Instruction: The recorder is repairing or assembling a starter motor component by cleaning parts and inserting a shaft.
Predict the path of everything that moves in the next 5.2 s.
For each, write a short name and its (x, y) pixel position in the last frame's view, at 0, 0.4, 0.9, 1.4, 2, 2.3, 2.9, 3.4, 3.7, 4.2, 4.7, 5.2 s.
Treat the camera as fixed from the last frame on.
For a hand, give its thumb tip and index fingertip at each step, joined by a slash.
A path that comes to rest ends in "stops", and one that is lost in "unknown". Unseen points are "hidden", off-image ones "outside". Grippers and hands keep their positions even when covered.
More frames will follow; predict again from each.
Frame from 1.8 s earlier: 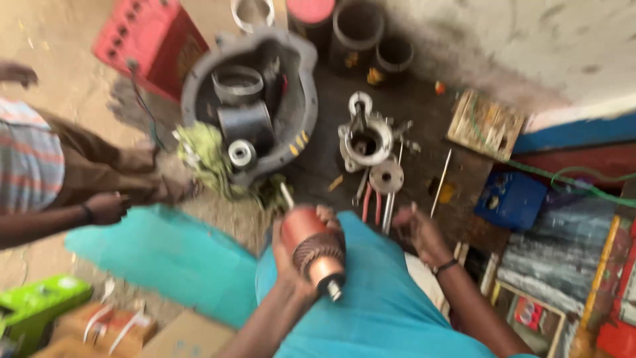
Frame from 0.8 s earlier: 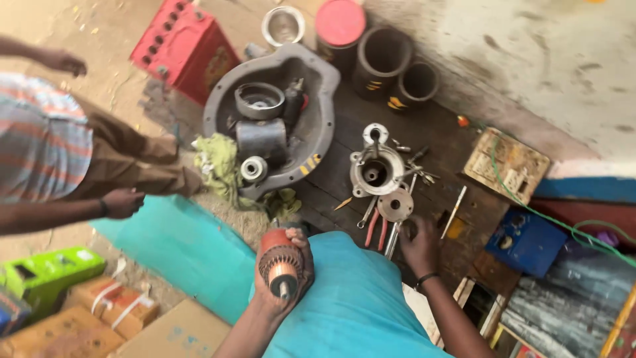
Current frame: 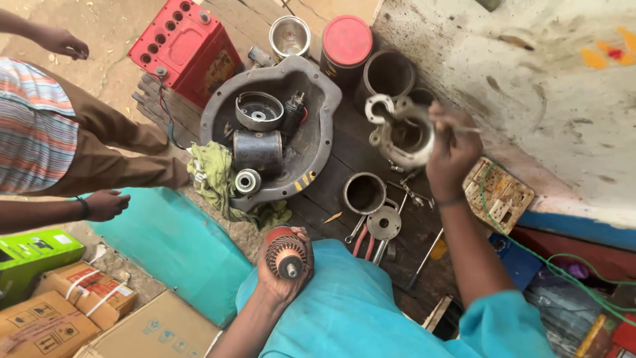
red armature with copper commutator and steel shaft: (284, 251) (281, 248) (279, 239) (325, 236) (385, 212) (368, 198) (368, 204) stops
silver starter motor end housing: (408, 134) (387, 78) (386, 83) (386, 83) (386, 83) (386, 83) (386, 83) hidden hidden hidden hidden hidden
wooden tool drawer: hidden hidden hidden hidden hidden hidden hidden hidden hidden (268, 228) (265, 240) (251, 245)
left hand: (273, 231)/(292, 230) (266, 231)/(284, 228) (266, 221)/(281, 221) (301, 213)/(335, 224) (384, 181)/(372, 184) (371, 171)/(357, 166) (329, 201)/(329, 199) (264, 226)/(275, 229) (260, 212)/(272, 208) (246, 232)/(257, 231) (227, 253)/(243, 257) (223, 259)/(241, 262)
right hand: (440, 115)/(434, 115) (416, 64)/(414, 57) (386, 151)/(385, 151) (380, 221)/(369, 215) (368, 234)/(390, 205) (356, 209)/(384, 186) (384, 235)/(398, 220) (325, 290)/(329, 293) (296, 312)/(301, 317) (282, 322)/(286, 327) (271, 315)/(277, 319) (255, 293)/(259, 285)

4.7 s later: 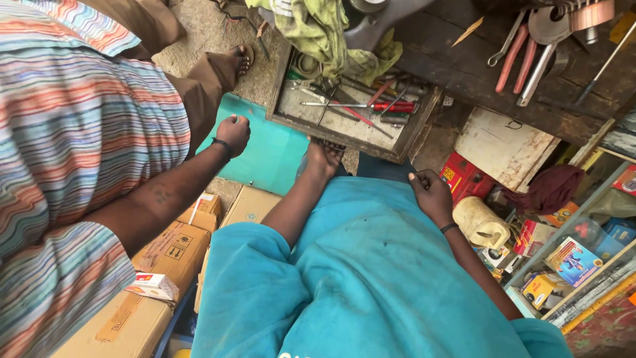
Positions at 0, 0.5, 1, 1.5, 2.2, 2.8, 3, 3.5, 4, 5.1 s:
wooden tool drawer: (353, 102) (349, 110) (346, 103) (338, 110) (348, 105) (344, 112) (343, 109) stops
left hand: (312, 133)/(332, 131) (311, 140)/(331, 138) (303, 140)/(327, 141) (277, 137)/(287, 130) (286, 104)/(272, 97) (281, 94)/(273, 98) (278, 102)/(271, 104) (276, 109)/(270, 116) (278, 112)/(272, 118) (280, 114)/(274, 119)
right hand: (410, 177)/(415, 180) (391, 158)/(392, 147) (362, 127)/(365, 115) (385, 147)/(396, 133) (395, 127)/(402, 127) (389, 144)/(391, 145) (383, 147)/(386, 148) (374, 151)/(378, 152) (373, 154)/(377, 154) (337, 118)/(348, 105)

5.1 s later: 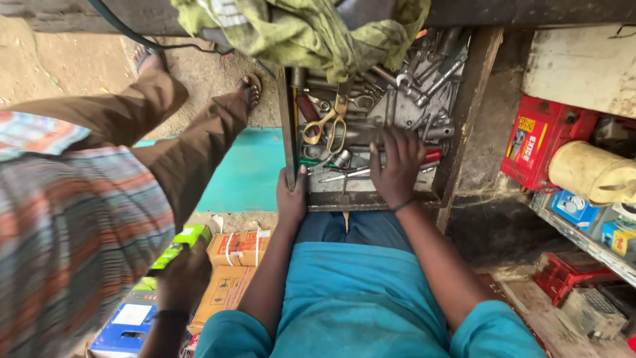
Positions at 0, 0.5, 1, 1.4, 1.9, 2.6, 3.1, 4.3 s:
wooden tool drawer: (373, 124) (369, 131) (366, 129) (358, 125) (354, 134) (347, 131) (357, 134) outside
green-handled blade tool: (449, 62) (449, 62) (449, 62) (449, 62) (449, 62) (422, 54) (456, 103) outside
left hand: (303, 169)/(299, 174) (302, 172)/(297, 173) (301, 171)/(295, 168) (295, 171)/(289, 168) (294, 174)/(290, 172) (290, 176)/(288, 173) (290, 174)/(286, 172) outside
right hand: (373, 149)/(382, 128) (361, 166)/(376, 163) (391, 160)/(418, 138) (443, 94)/(470, 65) (418, 68)/(461, 51) (401, 61)/(418, 58) (436, 100)/(442, 93) outside

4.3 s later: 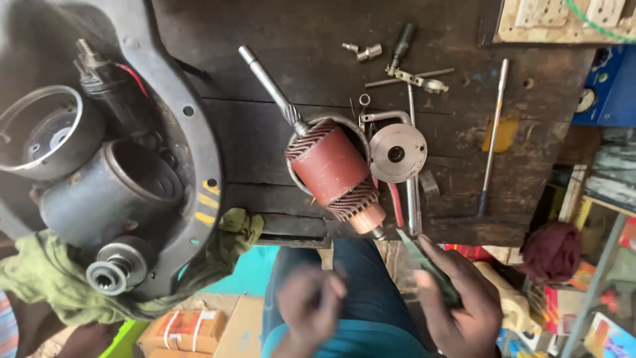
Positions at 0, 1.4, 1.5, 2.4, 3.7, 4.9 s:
red armature with copper commutator and steel shaft: (328, 166) (364, 179) (366, 179) (365, 184) (369, 184) (370, 187)
green-handled blade tool: (429, 268) (441, 253) (443, 251) (451, 253) (473, 274) (463, 264)
left hand: (336, 275)/(333, 279) (363, 127)/(306, 96) (363, 129)/(307, 97) (366, 134)/(317, 104) (369, 140)/(323, 108) (369, 138)/(318, 110)
right hand: (421, 272)/(431, 239) (428, 264)/(419, 233) (428, 261)/(421, 233) (425, 256)/(416, 230) (445, 274)/(433, 246) (440, 267)/(428, 237)

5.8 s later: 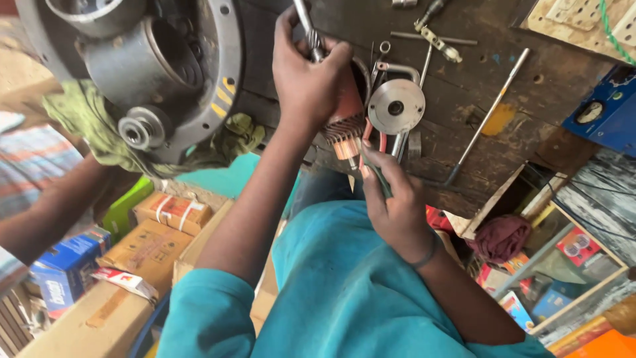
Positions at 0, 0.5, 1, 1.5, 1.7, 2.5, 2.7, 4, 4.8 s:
red armature with copper commutator and steel shaft: (338, 95) (338, 98) (335, 96) (335, 93) (334, 93) (333, 94) (333, 93) (335, 83) (345, 104)
green-handled blade tool: (374, 171) (388, 198) (384, 182) (384, 181) (381, 176) (380, 173) (380, 170) (370, 149) (385, 155)
left hand: (343, 50)/(306, 13) (341, 50)/(306, 21) (339, 48)/(303, 10) (340, 46)/(303, 9) (341, 45)/(305, 6) (336, 44)/(301, 8) (337, 40)/(300, 4) (335, 30)/outside (349, 50)/(319, 11)
right hand: (367, 172)/(364, 149) (381, 199)/(365, 175) (378, 184)/(373, 159) (375, 184)/(373, 157) (375, 175)/(374, 150) (370, 169)/(369, 150) (374, 172)/(369, 150) (361, 156)/(350, 161) (360, 164)/(359, 162)

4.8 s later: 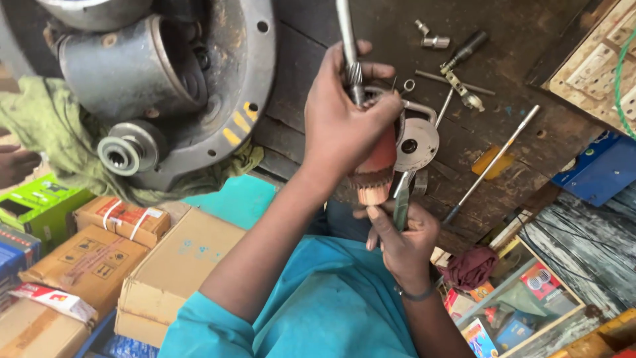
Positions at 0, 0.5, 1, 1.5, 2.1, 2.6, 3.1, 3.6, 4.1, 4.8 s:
green-handled blade tool: (401, 204) (394, 222) (389, 224) (389, 219) (385, 226) (396, 230) (396, 230) (395, 223) (394, 215) (402, 221)
left hand: (393, 97)/(365, 46) (392, 95)/(361, 54) (395, 97)/(361, 55) (392, 96)/(359, 58) (397, 101)/(363, 64) (398, 101)/(362, 65) (399, 102)/(366, 68) (397, 101)/(365, 67) (394, 93)/(362, 63) (401, 89)/(368, 62)
right hand: (373, 209)/(371, 205) (393, 231)/(389, 215) (385, 234)/(388, 213) (386, 229)/(387, 212) (383, 239)/(383, 224) (395, 241)/(393, 223) (396, 243)/(393, 224) (397, 238)/(394, 229) (393, 227)/(391, 218) (404, 233)/(394, 213)

